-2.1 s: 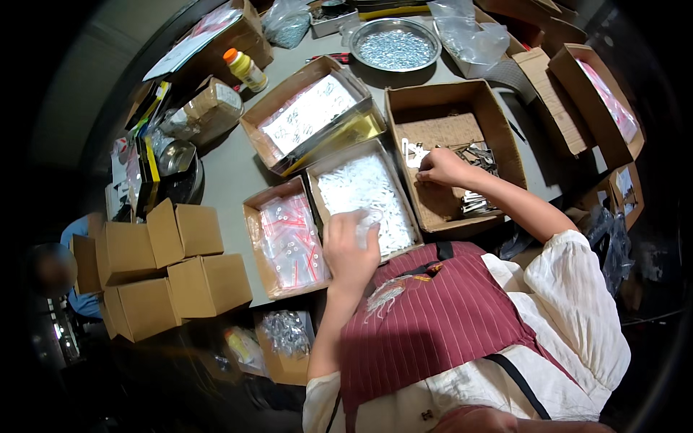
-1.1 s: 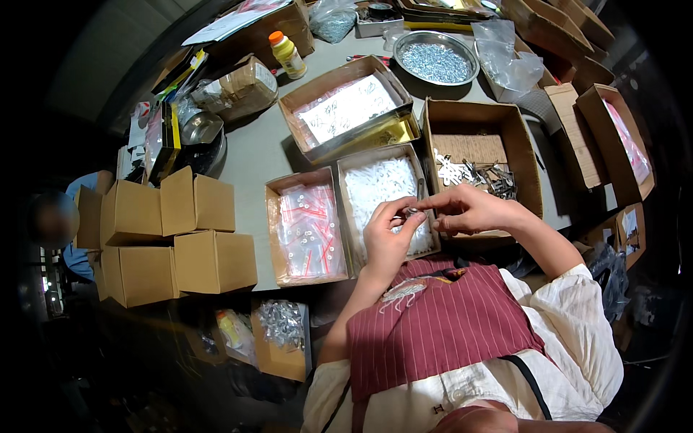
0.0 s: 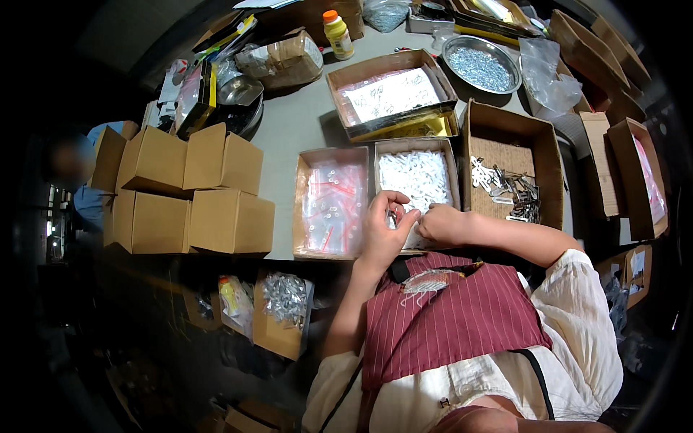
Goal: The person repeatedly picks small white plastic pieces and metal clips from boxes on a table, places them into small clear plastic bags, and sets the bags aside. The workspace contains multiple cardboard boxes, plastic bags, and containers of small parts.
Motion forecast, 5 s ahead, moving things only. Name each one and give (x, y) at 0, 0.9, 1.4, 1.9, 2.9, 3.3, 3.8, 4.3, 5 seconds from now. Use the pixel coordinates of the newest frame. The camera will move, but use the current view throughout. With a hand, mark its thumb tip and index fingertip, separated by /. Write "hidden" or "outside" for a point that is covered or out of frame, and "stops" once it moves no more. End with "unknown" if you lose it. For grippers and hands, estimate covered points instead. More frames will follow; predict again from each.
small clear zip bag: (394, 216) (422, 214) (417, 208) (406, 210) (278, 289) hidden hidden hidden hidden
small clear zip bag: hidden hidden hidden hidden hidden (341, 173) (358, 224) (388, 204) (407, 218)
flat metal clip: (393, 218) (421, 216) (416, 214) (407, 218) hidden hidden hidden hidden hidden
left hand: (416, 212)/(403, 201) (435, 213)/(430, 190) (427, 214)/(416, 181) (399, 201)/(400, 203) (278, 289)/(279, 285) (333, 210)/(319, 200) (350, 213)/(349, 209) (381, 205)/(382, 201) (411, 221)/(413, 214)
right hand: (433, 239)/(427, 231) (444, 212)/(422, 186) (434, 213)/(432, 203) (421, 198)/(419, 185) (346, 196)/(343, 187) (351, 185)/(340, 180) (534, 225)/(532, 226) (519, 201)/(515, 187) (486, 211)/(494, 208)

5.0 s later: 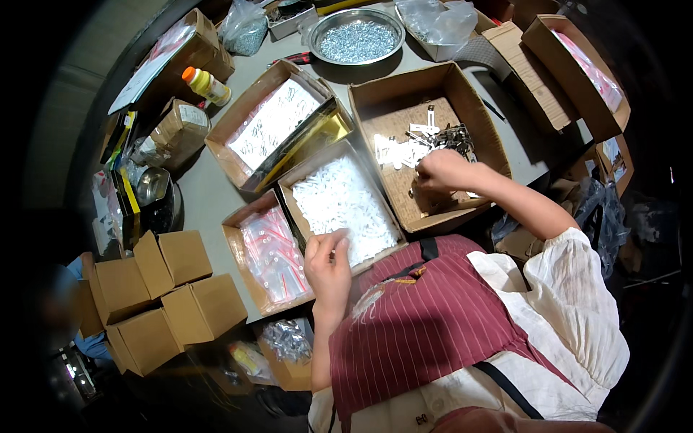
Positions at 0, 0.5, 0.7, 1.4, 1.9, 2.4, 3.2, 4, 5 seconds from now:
small clear zip bag: (339, 240) (374, 225) (380, 222) (376, 225) (372, 220) (339, 244) (318, 263) (339, 243) (301, 253)
flat metal clip: hidden (406, 198) (390, 220) (382, 217) (380, 217) (336, 242) (318, 264) (340, 244) (301, 253)
left hand: (343, 241)/(343, 233) (382, 226)/(364, 221) (385, 224)/(372, 212) (388, 227)/(376, 215) (377, 226)/(363, 202) (350, 249)/(328, 221) (333, 250)/(326, 254) (361, 228)/(348, 217) (314, 241)/(310, 239)
right hand: (421, 185)/(429, 177) (417, 198)/(412, 189) (408, 218)/(402, 207) (390, 196)/(388, 179) (397, 209)/(408, 196) (370, 238)/(354, 236) (357, 216)/(342, 213) (352, 226)/(318, 237) (360, 235)/(360, 230)

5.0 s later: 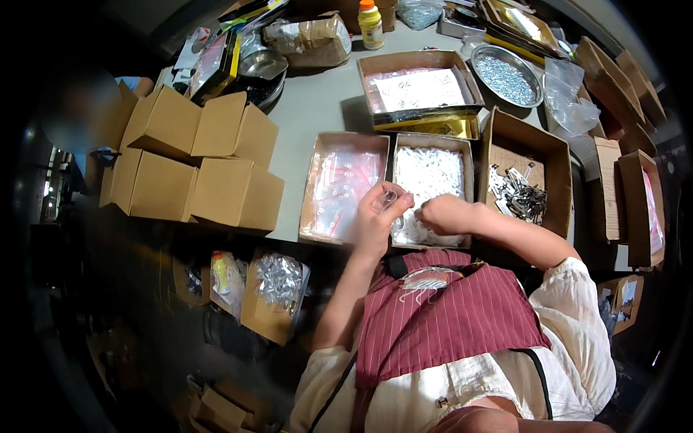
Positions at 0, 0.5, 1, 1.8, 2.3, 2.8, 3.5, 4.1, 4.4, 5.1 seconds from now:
small clear zip bag: (389, 200) (415, 206) (406, 193) (278, 266) hidden hidden hidden hidden hidden hidden
small clear zip bag: hidden hidden hidden hidden (349, 175) (349, 206) (378, 220) (405, 218) (403, 218) (448, 214)
flat metal clip: (389, 200) (413, 208) (408, 198) (285, 278) hidden hidden hidden hidden hidden hidden
left hand: (408, 198)/(405, 195) (431, 209)/(431, 191) (394, 197)/(395, 185) (262, 265)/(264, 264) (286, 238)/(284, 231) (343, 196)/(342, 193) (378, 209)/(371, 210) (401, 207)/(396, 211) (403, 209)/(398, 210) (448, 220)/(448, 201)
right hand: (427, 223)/(427, 219) (431, 199)/(424, 190) (429, 195)/(424, 185) (336, 206)/(335, 196) (349, 166)/(355, 164) (406, 200)/(408, 187) (428, 216)/(433, 212) (430, 236)/(429, 234) (405, 257)/(420, 236) (465, 219)/(461, 205)

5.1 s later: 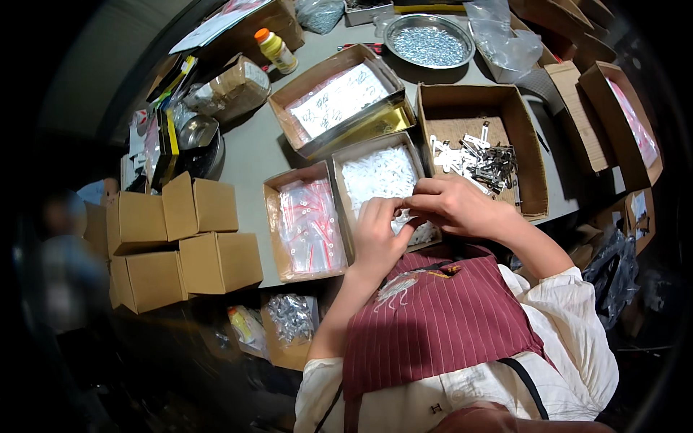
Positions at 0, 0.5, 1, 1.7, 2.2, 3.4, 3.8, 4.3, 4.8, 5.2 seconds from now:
small clear zip bag: (403, 219) (404, 213) (396, 227) (397, 228) (401, 225) (408, 226) (406, 223) (354, 216) (301, 232) (298, 244)
flat metal clip: hidden hidden hidden hidden hidden (457, 195) (409, 206) (355, 219) (307, 241) (306, 248)
left hand: (409, 221)/(401, 204) (410, 221)/(399, 195) (407, 225)/(400, 216) (409, 225)/(401, 219) (412, 224)/(405, 217) (422, 222)/(411, 214) (411, 229)/(406, 211) (361, 220)/(356, 202) (290, 237)/(287, 224) (275, 238)/(277, 231)
right hand: (420, 219)/(411, 207) (444, 214)/(414, 203) (470, 201)/(456, 192) (488, 198)/(480, 193) (479, 202)/(480, 196) (462, 198)/(464, 191) (439, 245)/(407, 230) (377, 211)/(366, 205) (326, 225)/(312, 223) (307, 230)/(291, 218)

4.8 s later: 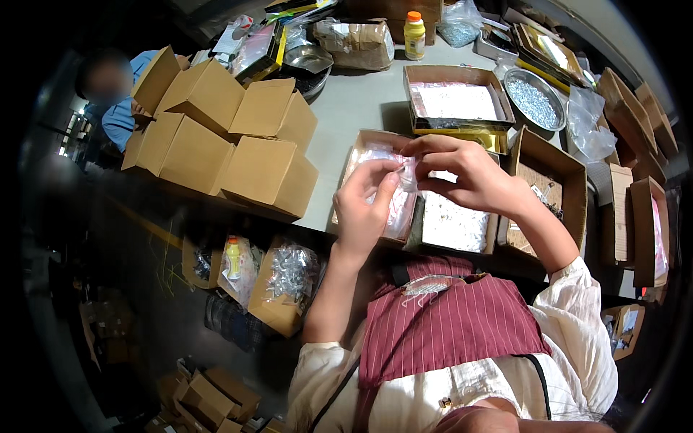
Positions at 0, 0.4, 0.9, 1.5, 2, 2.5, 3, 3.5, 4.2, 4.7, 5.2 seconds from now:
small clear zip bag: (408, 176) (397, 186) (355, 209) (306, 258) hidden hidden hidden hidden hidden hidden hidden
small clear zip bag: hidden hidden hidden hidden (407, 183) (389, 186) (394, 190) (452, 171) (455, 192) (461, 185) (467, 199)
flat metal clip: (409, 186) (402, 194) (362, 216) hidden hidden hidden hidden hidden hidden hidden hidden
left hand: (395, 176)/(395, 165) (378, 170)/(380, 166) (340, 201)/(339, 200) (301, 246)/(302, 242) (398, 191)/(392, 186) (389, 179)/(384, 187) (389, 188)/(391, 176) (431, 195)/(430, 174) (437, 184)/(442, 178) (448, 189)/(437, 190) (473, 209)/(466, 193)
right hand: (436, 181)/(428, 173) (413, 177)/(406, 160) (360, 203)/(362, 193) (386, 179)/(388, 176) (409, 165)/(410, 160) (448, 217)/(443, 206) (461, 198)/(457, 184) (465, 180)/(456, 180) (475, 190)/(468, 187) (478, 182)/(473, 177) (490, 204)/(479, 195)

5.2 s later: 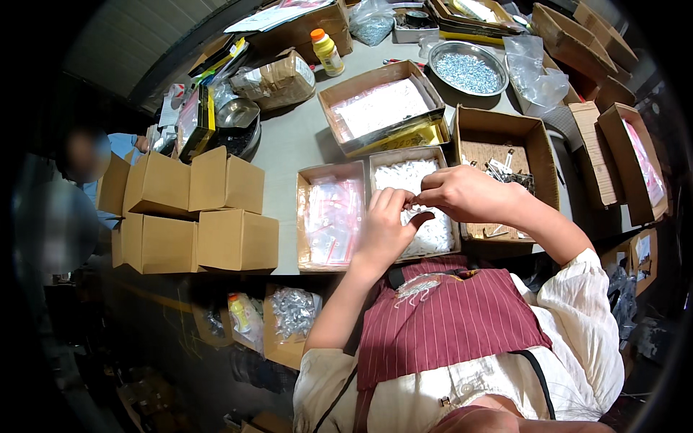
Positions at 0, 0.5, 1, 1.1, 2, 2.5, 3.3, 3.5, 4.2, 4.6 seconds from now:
small clear zip bag: (413, 210) (420, 207) (415, 230) (415, 228) (403, 230) (406, 233) (409, 229) (415, 224) (413, 200) (438, 215)
flat metal clip: hidden hidden hidden hidden hidden (474, 151) hidden hidden (424, 191) hidden
left hand: (426, 216)/(412, 203) (422, 214)/(419, 186) (429, 230)/(419, 220) (429, 230)/(421, 218) (415, 229)/(408, 219) (419, 230)/(412, 220) (423, 227)/(416, 216) (426, 227)/(419, 214) (429, 215)/(424, 204) (449, 223)/(442, 206)
right hand: (437, 209)/(422, 203) (461, 227)/(426, 217) (476, 163)/(476, 155) (473, 165)/(475, 159) (506, 154)/(501, 147) (476, 163)/(478, 157) (456, 190)/(457, 184) (454, 199)/(456, 191) (434, 232)/(423, 230) (439, 197)/(448, 190)

